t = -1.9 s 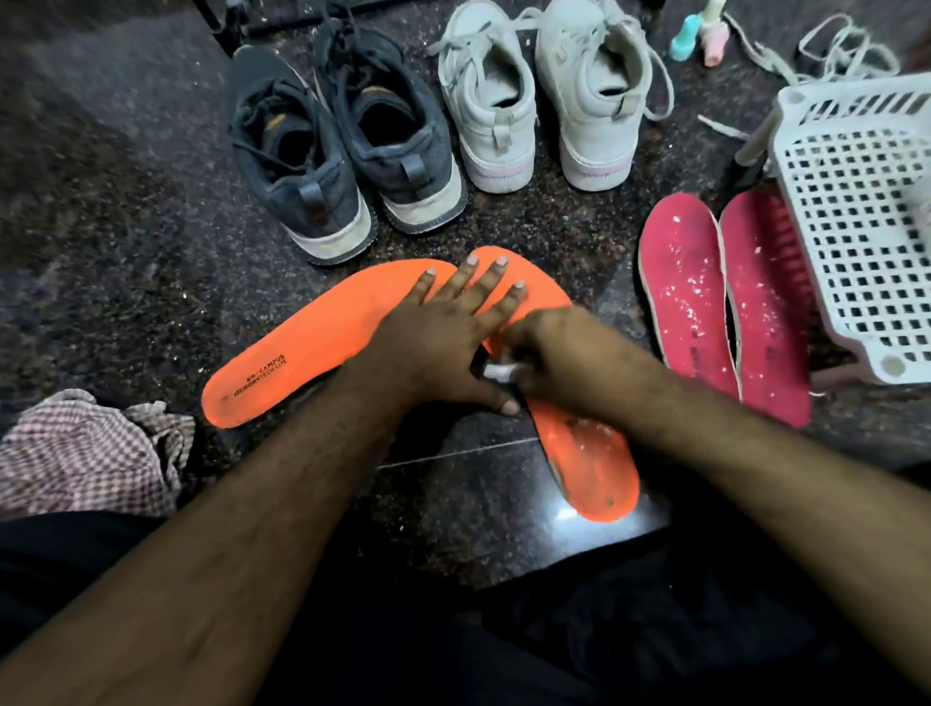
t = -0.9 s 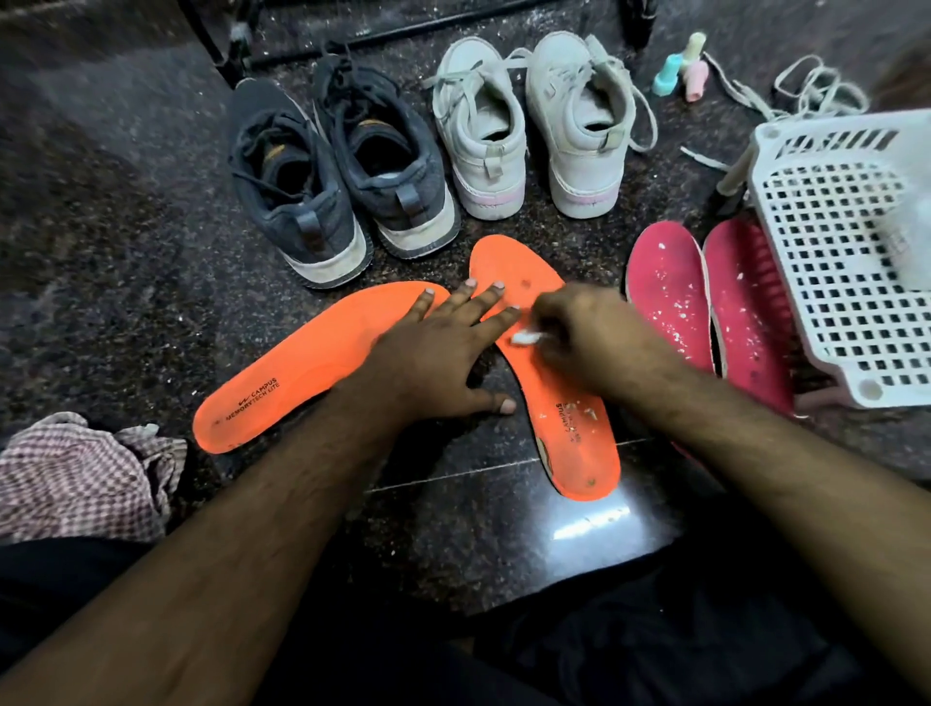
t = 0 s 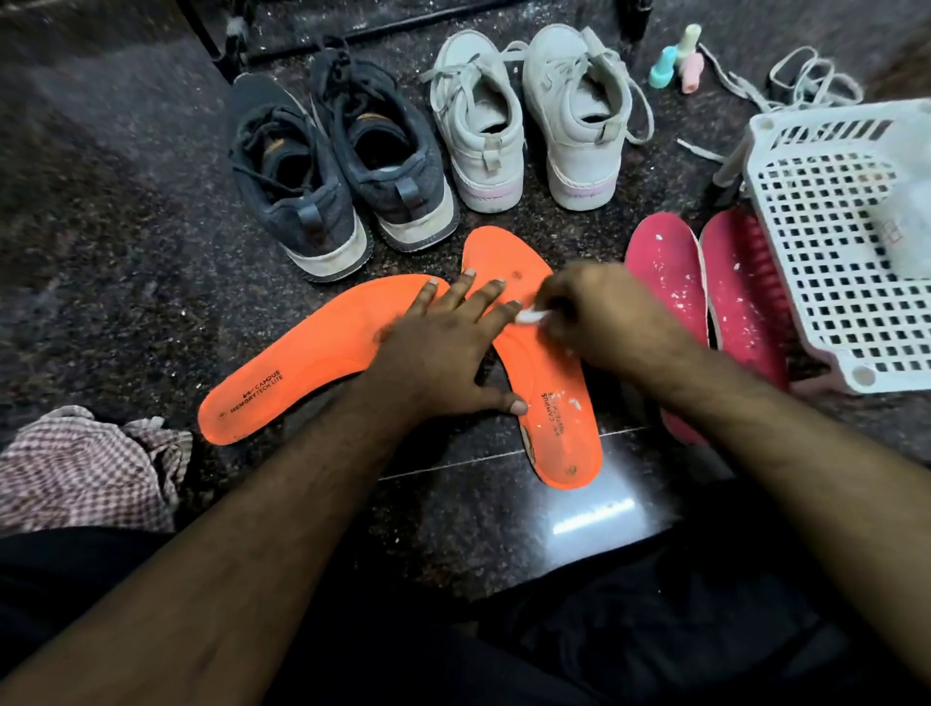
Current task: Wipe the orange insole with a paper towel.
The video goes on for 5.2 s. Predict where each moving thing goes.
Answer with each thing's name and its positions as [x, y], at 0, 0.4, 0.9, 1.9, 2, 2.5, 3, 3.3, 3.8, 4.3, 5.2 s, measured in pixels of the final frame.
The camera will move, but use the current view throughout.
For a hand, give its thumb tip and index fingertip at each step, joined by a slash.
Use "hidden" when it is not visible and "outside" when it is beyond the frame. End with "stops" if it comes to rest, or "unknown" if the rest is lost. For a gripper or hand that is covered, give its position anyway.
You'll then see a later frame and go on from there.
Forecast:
orange insole with small spots: [537, 358] [535, 356] [534, 352] [502, 351] [502, 350] [503, 347] stops
crumpled white paper towel: [531, 316] [542, 307] [501, 377] [483, 382] [477, 394] [475, 401] [530, 372] [491, 412] [544, 402] [509, 382] [553, 457]
left hand: [530, 406]/[516, 297] [529, 419]/[516, 297] [523, 412]/[509, 292] [502, 437]/[518, 303] [497, 441]/[516, 304] [491, 445]/[510, 301] [480, 441]/[516, 299] [483, 429]/[512, 298] [506, 412]/[512, 297] stops
right hand: [552, 322]/[535, 311] [564, 312]/[548, 302] [522, 382]/[504, 376] [487, 378]/[483, 363] [485, 392]/[480, 382] [473, 395]/[474, 384] [545, 369]/[534, 361] [504, 416]/[490, 411] [552, 411]/[552, 411] [528, 383]/[504, 382] [570, 457]/[553, 460]

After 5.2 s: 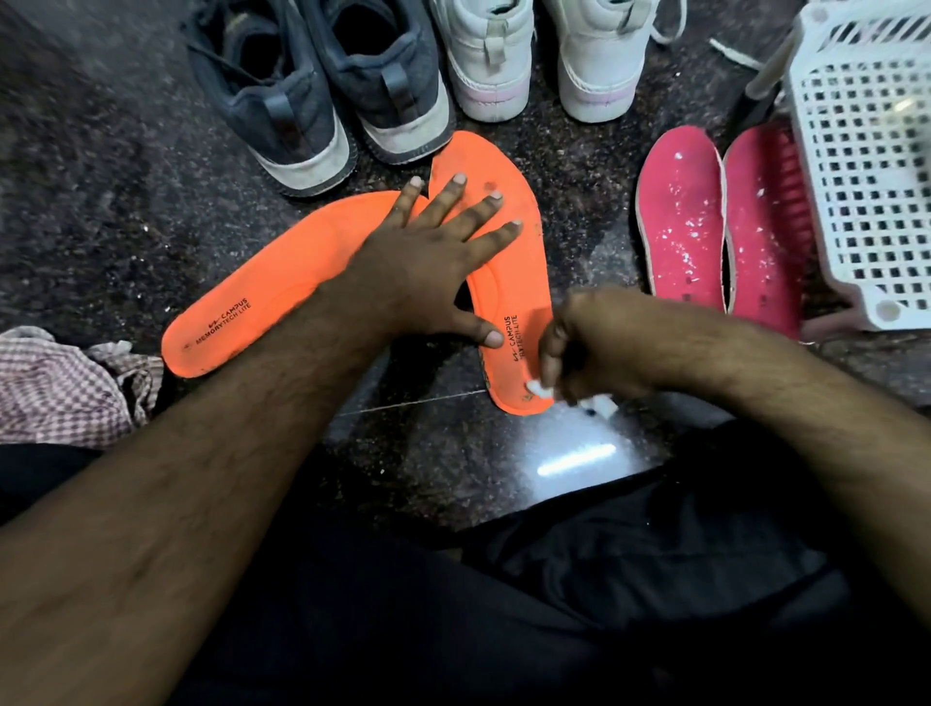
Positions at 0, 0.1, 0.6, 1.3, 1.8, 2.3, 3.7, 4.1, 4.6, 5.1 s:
orange insole with small spots: [506, 274] [506, 274] [504, 274] [516, 267] [520, 267] [517, 269] [516, 314] [515, 314] [517, 281] [519, 264]
crumpled white paper towel: [547, 392] [553, 403] [467, 302] [530, 318] [549, 326] [546, 313] [537, 231] [516, 306] [510, 287] [510, 290]
left hand: [502, 341]/[515, 215] [502, 346]/[515, 218] [490, 370]/[500, 207] [523, 300]/[500, 203] [520, 291]/[503, 206] [526, 310]/[500, 211] [497, 358]/[508, 217] [493, 357]/[513, 211] [495, 336]/[519, 204] [478, 378]/[510, 221]
right hand: [565, 392]/[547, 394] [569, 397]/[551, 397] [485, 307]/[467, 304] [550, 306]/[527, 316] [576, 320]/[552, 327] [560, 307]/[552, 310] [562, 243]/[542, 236] [541, 308]/[516, 303] [535, 287]/[510, 282] [511, 291]/[514, 278]

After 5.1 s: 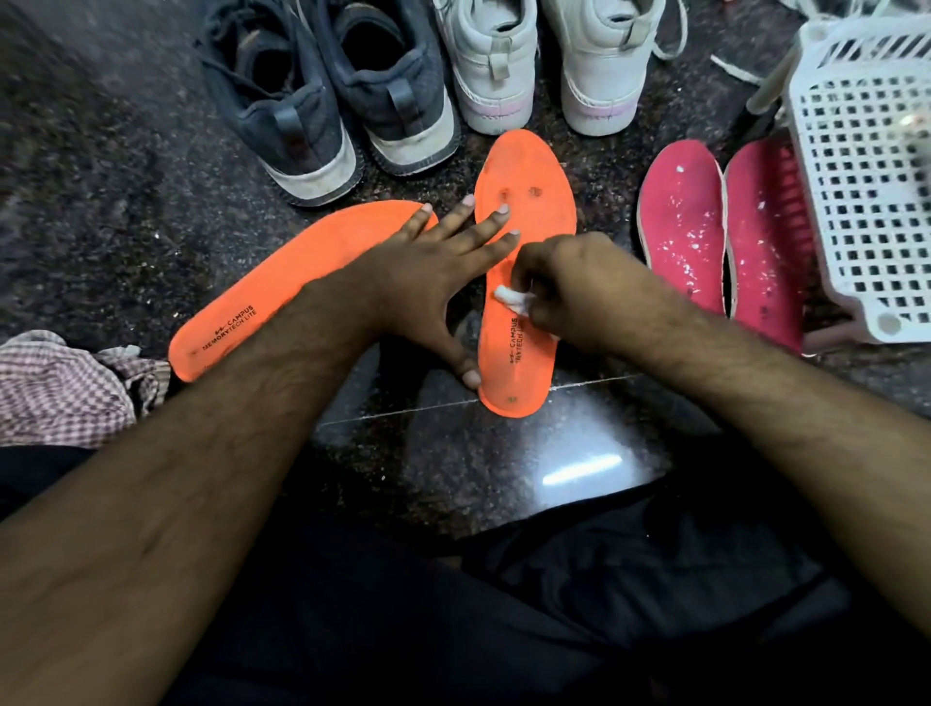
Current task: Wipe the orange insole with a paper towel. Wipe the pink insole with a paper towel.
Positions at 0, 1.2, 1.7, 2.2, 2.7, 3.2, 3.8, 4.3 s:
orange insole with small spots: [521, 274] [508, 310] [478, 327] [449, 343] [436, 334] [394, 287] [396, 265] [330, 304]
pink insole: [687, 259] [687, 259] [687, 259] [687, 259] [687, 259] [691, 267] [639, 284] [582, 298]
crumpled white paper towel: [512, 300] [541, 300] [571, 241] [532, 259] [553, 241] [652, 241] [579, 285] [524, 299]
left hand: [479, 386]/[512, 232] [503, 373]/[508, 247] unknown
right hand: [513, 301]/[516, 288] [560, 299]/[532, 294] [564, 249]/[574, 240] [550, 266]/[539, 256] [552, 248]/[558, 239] [646, 231]/[676, 214] [580, 270]/[588, 250] [525, 283]/[532, 265]

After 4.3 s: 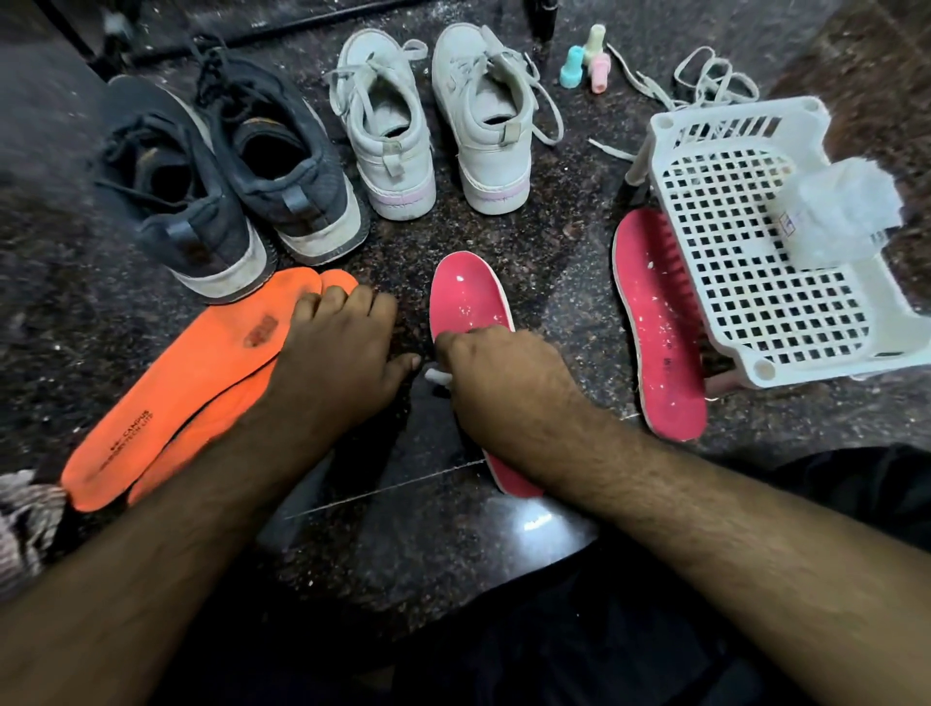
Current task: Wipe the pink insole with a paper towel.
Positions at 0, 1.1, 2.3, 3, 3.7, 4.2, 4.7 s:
pink insole: [489, 374] [461, 401] [452, 436] [431, 417] [504, 501] [479, 422] [503, 415]
crumpled white paper towel: [438, 377] [472, 357] [468, 335] [468, 303] [512, 330] [468, 305] [495, 304]
left hand: [417, 360]/[377, 333] [431, 354]/[425, 320] [442, 378]/[437, 316] [421, 311]/[434, 316] [423, 296]/[540, 314] [445, 319]/[454, 338] [503, 423]/[470, 394]
right hand: [435, 363]/[442, 343] [471, 358]/[469, 354] [464, 331]/[471, 329] [454, 309]/[465, 296] [497, 339]/[503, 320] [458, 315]/[463, 301] [488, 309]/[489, 303]

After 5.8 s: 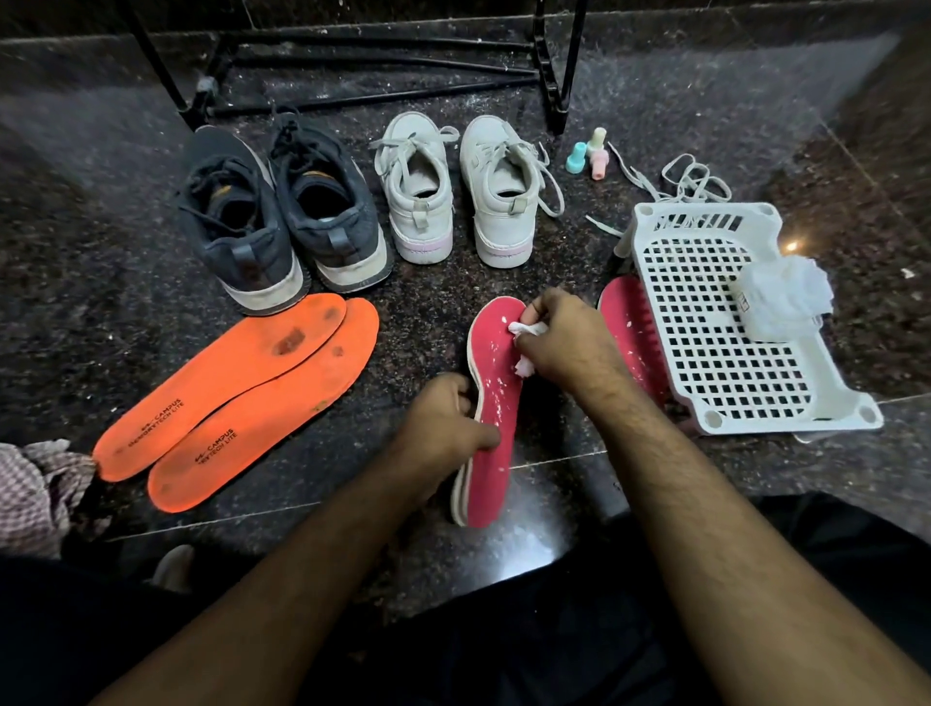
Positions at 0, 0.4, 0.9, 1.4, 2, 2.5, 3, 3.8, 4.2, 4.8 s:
pink insole: [493, 410] [488, 414] [471, 410] [470, 412] [479, 427] [475, 424] [480, 435] [488, 424] [475, 425] [481, 414]
crumpled white paper towel: [527, 333] [510, 319] [542, 282] [494, 325] [500, 305] [474, 317] [480, 303] [507, 279] [457, 303] [539, 237]
left hand: [499, 445]/[489, 411] [502, 373]/[529, 364] [435, 303]/[518, 339] [446, 301]/[532, 338] [459, 312]/[536, 359] [457, 313]/[538, 363] [467, 320]/[547, 370] [458, 313]/[538, 353] [457, 311]/[543, 336] [450, 301]/[535, 361]
right hand: [522, 330]/[529, 328] [496, 317]/[508, 313] [528, 284]/[534, 272] [489, 329]/[494, 318] [498, 310]/[504, 303] [479, 319]/[483, 315] [487, 304]/[488, 301] [511, 280]/[515, 281] [463, 307]/[469, 308] [542, 238]/[546, 231]

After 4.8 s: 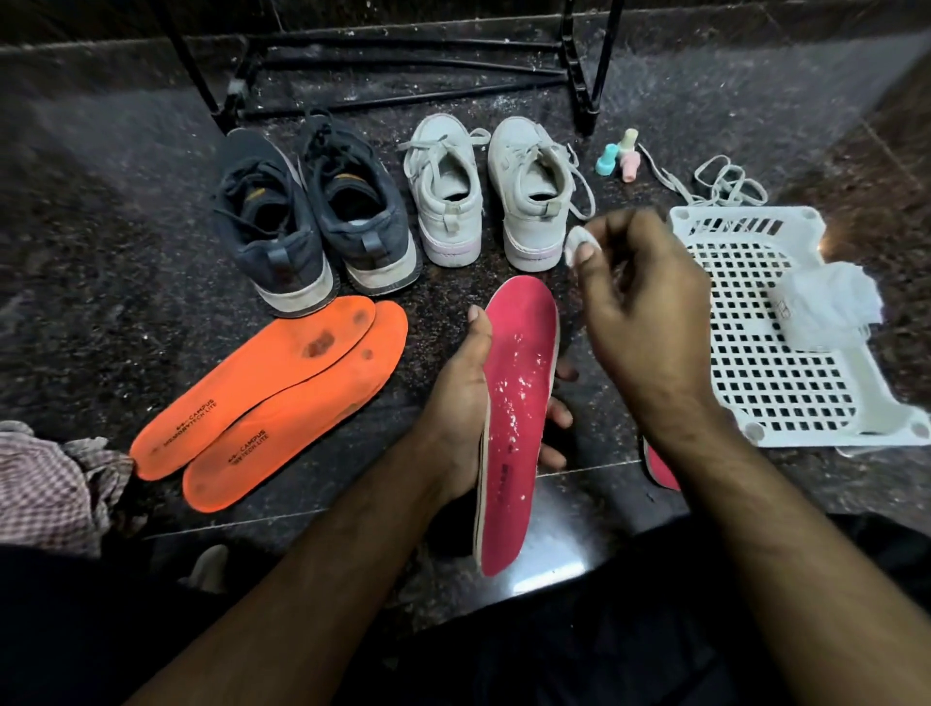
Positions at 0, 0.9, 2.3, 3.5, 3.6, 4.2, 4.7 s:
crumpled white paper towel: [580, 243] [519, 320] [544, 314] [533, 339] [535, 342] [544, 334] [502, 362]
left hand: [486, 306]/[572, 368] [483, 303]/[566, 353] [487, 314]/[563, 362] [474, 315]/[551, 354] [482, 314]/[560, 358] [485, 317]/[554, 366] [480, 316]/[558, 350]
right hand: [585, 244]/[588, 237] [541, 320]/[509, 298] [534, 315]/[560, 287] [523, 339]/[534, 308] [526, 337]/[536, 308] [538, 334]/[550, 295] [496, 364]/[498, 329]

